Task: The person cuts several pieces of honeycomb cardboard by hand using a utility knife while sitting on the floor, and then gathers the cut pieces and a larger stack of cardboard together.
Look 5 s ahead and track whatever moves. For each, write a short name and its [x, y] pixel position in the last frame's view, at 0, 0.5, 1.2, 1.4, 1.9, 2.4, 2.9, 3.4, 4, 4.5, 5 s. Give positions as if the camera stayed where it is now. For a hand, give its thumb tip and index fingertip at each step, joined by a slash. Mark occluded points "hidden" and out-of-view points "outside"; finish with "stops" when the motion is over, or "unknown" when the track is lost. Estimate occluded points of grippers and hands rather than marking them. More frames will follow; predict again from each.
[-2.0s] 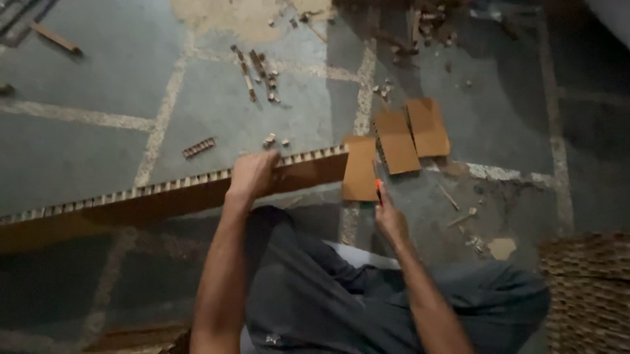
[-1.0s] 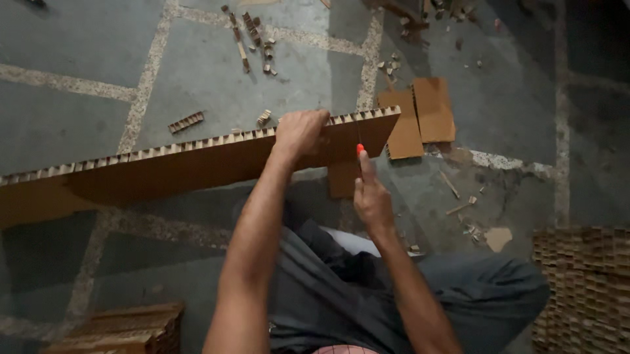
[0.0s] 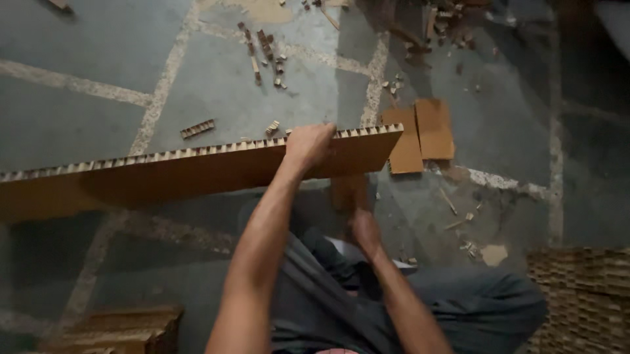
red utility knife: [357, 200] [395, 179] [394, 201] [395, 195] [361, 166] [357, 162] [356, 161] [352, 192] [398, 189] [369, 174] [359, 161]
long honeycomb cardboard strip: [202, 170] [179, 172] [197, 177] [205, 177] [207, 175] [208, 174] [207, 176] [207, 171] [169, 177] [206, 179] [207, 177]
small brown cardboard rectangle: hidden [392, 114] [402, 103] stops
small brown cardboard rectangle: hidden hidden hidden hidden hidden hidden hidden hidden [450, 125] [494, 151] [494, 151]
left hand: [332, 148]/[327, 134] [334, 151]/[333, 137] [324, 156]/[320, 145] [327, 155]/[323, 139] [324, 155]/[320, 137] [320, 153]/[317, 136] [320, 153]/[317, 137] [318, 148]/[316, 134] [292, 158]/[286, 142] [326, 155]/[321, 139] [325, 155]/[322, 140]
right hand: [351, 216]/[354, 208] [388, 198]/[395, 173] [383, 215]/[399, 195] [384, 211]/[402, 187] [358, 188]/[364, 159] [355, 185]/[362, 156] [353, 183]/[358, 154] [349, 206]/[353, 178] [390, 204]/[401, 178] [366, 195]/[377, 167] [356, 184]/[362, 155]

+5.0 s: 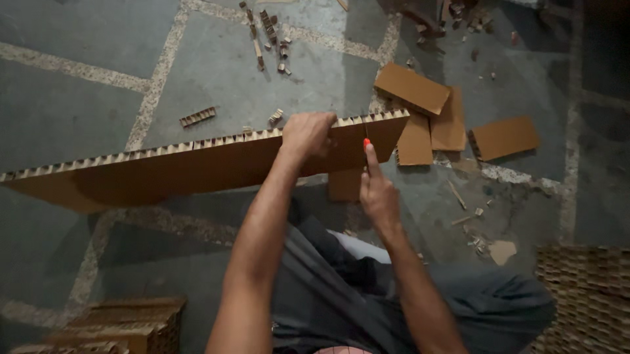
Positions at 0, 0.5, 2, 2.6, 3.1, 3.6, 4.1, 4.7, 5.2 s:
red utility knife: [367, 150] [365, 183] [365, 156] [356, 196] [403, 187] [372, 198] [386, 183] [361, 150] [360, 146]
long honeycomb cardboard strip: [209, 165] [215, 169] [233, 169] [219, 171] [209, 167] [221, 167] [235, 157] [251, 149] [249, 149]
small brown cardboard rectangle: hidden hidden hidden [384, 145] [394, 120] stops
left hand: [332, 144]/[328, 127] [331, 143]/[327, 127] [338, 148]/[333, 131] [337, 151]/[334, 133] [290, 155]/[283, 139] [306, 153]/[301, 132] [320, 142]/[315, 127] [329, 134]/[332, 116] [329, 137]/[329, 119]
right hand: [364, 174]/[371, 144] [360, 200]/[365, 169] [362, 181]/[371, 150] [353, 222]/[362, 190] [398, 203]/[413, 179] [372, 209]/[378, 188] [377, 198]/[396, 172] [359, 172]/[365, 143] [358, 171]/[365, 140]

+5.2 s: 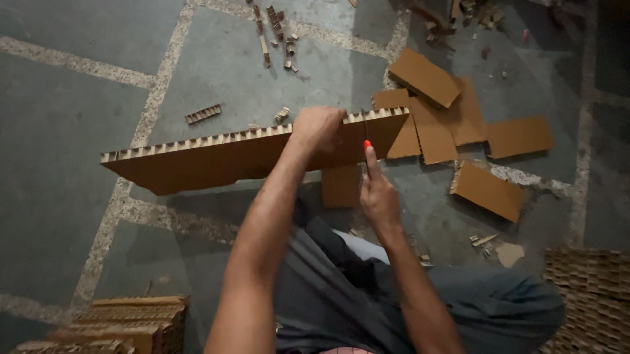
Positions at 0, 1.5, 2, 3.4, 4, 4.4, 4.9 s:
red utility knife: [367, 151] [404, 182] [361, 163] [351, 146] [350, 187] [387, 180] [372, 177]
long honeycomb cardboard strip: [256, 154] [249, 170] [269, 157] [268, 152] [250, 161] [245, 168] [254, 172]
small brown cardboard rectangle: hidden hidden hidden hidden [369, 130] [381, 109] [363, 120]
left hand: [335, 142]/[336, 124] [292, 159]/[290, 143] [313, 142]/[311, 127] [312, 138]/[313, 123] [316, 138]/[316, 123] [311, 150]/[305, 133] [313, 153]/[313, 126]
right hand: [365, 177]/[372, 146] [394, 197]/[414, 172] [359, 186]/[367, 156] [350, 175]/[356, 141] [353, 205]/[350, 184] [384, 194]/[390, 168] [374, 187]/[375, 162]

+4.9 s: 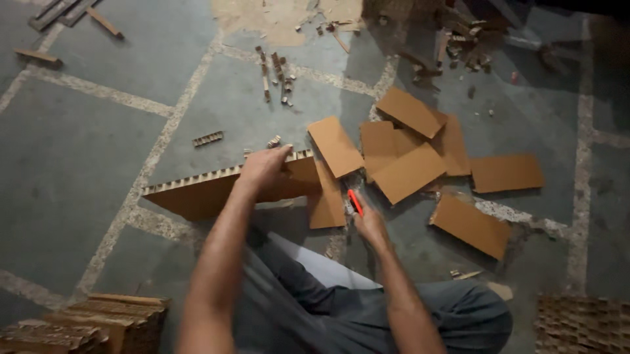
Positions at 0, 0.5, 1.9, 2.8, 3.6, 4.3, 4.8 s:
red utility knife: [355, 202] [375, 183] [324, 186] [323, 208] [378, 212] [322, 175] [317, 167]
long honeycomb cardboard strip: [232, 187] [229, 182] [273, 172] [272, 175] [307, 173] [294, 166] [295, 164]
small brown cardboard rectangle: [335, 147] [334, 138] [350, 109] stops
left hand: [287, 173]/[288, 150] [290, 171]/[282, 157] [292, 165]/[291, 153] [292, 162]/[291, 156] [307, 165]/[312, 150] [294, 161]/[291, 149] [293, 162]/[290, 150]
right hand: [357, 212]/[359, 188] [376, 202]/[383, 177] [324, 206]/[330, 178] [322, 216]/[320, 185] [370, 217]/[387, 197] [322, 196]/[325, 167] [317, 191]/[319, 160]

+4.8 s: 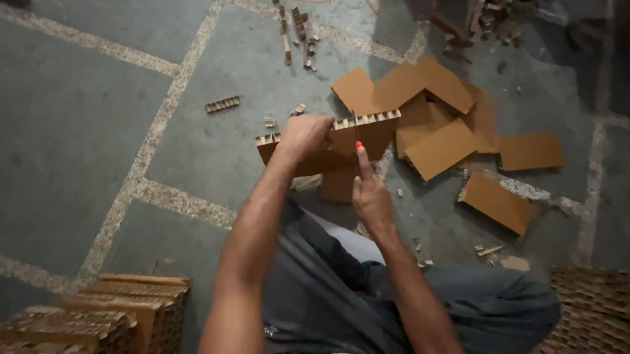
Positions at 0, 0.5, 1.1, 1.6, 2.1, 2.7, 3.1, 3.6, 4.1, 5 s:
red utility knife: [359, 152] [353, 188] [399, 203] [413, 210] [363, 172] [359, 168] [354, 157] [361, 199] [373, 232] [389, 236]
long honeycomb cardboard strip: [329, 146] [326, 143] [336, 154] [350, 155] [350, 154] [351, 153] [350, 152] [354, 153] [317, 167] [349, 150]
small brown cardboard rectangle: hidden hidden [417, 193] [417, 193] [417, 193] [417, 193] [417, 193] [417, 193] [417, 193] [427, 180]
left hand: [327, 143]/[325, 129] [327, 137]/[324, 124] [354, 150]/[350, 132] [331, 148]/[328, 139] [331, 152]/[329, 139] [331, 150]/[329, 137] [330, 148]/[330, 136] [340, 147]/[336, 135] [299, 165]/[289, 140] [341, 137]/[333, 129]
right hand: [357, 178]/[364, 145] [356, 198]/[354, 169] [397, 217]/[401, 191] [408, 222]/[419, 195] [361, 196]/[368, 165] [359, 193]/[365, 163] [356, 185]/[361, 154] [367, 222]/[365, 194] [377, 239]/[383, 228] [434, 192]/[439, 189]

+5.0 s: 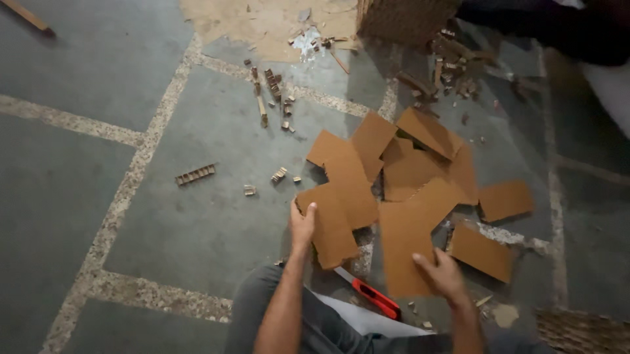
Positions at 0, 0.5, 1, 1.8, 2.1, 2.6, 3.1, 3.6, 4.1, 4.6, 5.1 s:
long honeycomb cardboard strip: [322, 216] [323, 199] [338, 241] [360, 214] [364, 235] [366, 236] [362, 229] [361, 229] [356, 238] [345, 241] [335, 244]
small brown cardboard rectangle: [505, 201] [505, 201] [505, 201] [505, 201] [505, 201] [505, 201] [505, 201] [520, 199] [387, 250] [374, 247] [374, 246]
small brown cardboard rectangle: [481, 253] [481, 253] [481, 253] [481, 253] [481, 253] [494, 289] [536, 238] [526, 197] [394, 252] [383, 249] [384, 247]
small brown cardboard rectangle: [431, 203] [431, 203] [431, 203] [431, 203] [438, 226] [508, 279] [554, 232] [540, 190] [413, 246] [397, 247] [397, 238]
small brown cardboard rectangle: [328, 149] [328, 149] [332, 163] [368, 218] [364, 242] [366, 243] [358, 238] [360, 238] [359, 241] [349, 243] [344, 246]
small brown cardboard rectangle: [407, 249] [344, 191] [355, 161] [396, 235] [390, 256] [394, 254] [389, 244] [389, 240] [388, 241] [370, 244] [366, 239]
small brown cardboard rectangle: [350, 189] [350, 189] [344, 173] [378, 225] [373, 249] [375, 250] [370, 242] [370, 241] [370, 242] [358, 244] [354, 245]
left hand: [312, 205]/[303, 195] [311, 204]/[308, 193] [352, 224]/[342, 214] [366, 253]/[345, 201] [368, 266]/[380, 220] [374, 272]/[381, 222] [369, 265]/[373, 216] [371, 261]/[368, 212] [379, 248]/[346, 204] [375, 250]/[344, 206] [387, 253]/[362, 210]
right hand: [411, 254]/[413, 248] [349, 207]/[367, 179] [356, 184]/[371, 154] [376, 257]/[376, 234] [413, 228]/[465, 224] [497, 289]/[505, 265] [542, 246]/[543, 238] [527, 198]/[535, 196] [392, 261]/[425, 231] [388, 243]/[385, 233] [378, 180]/[389, 175]

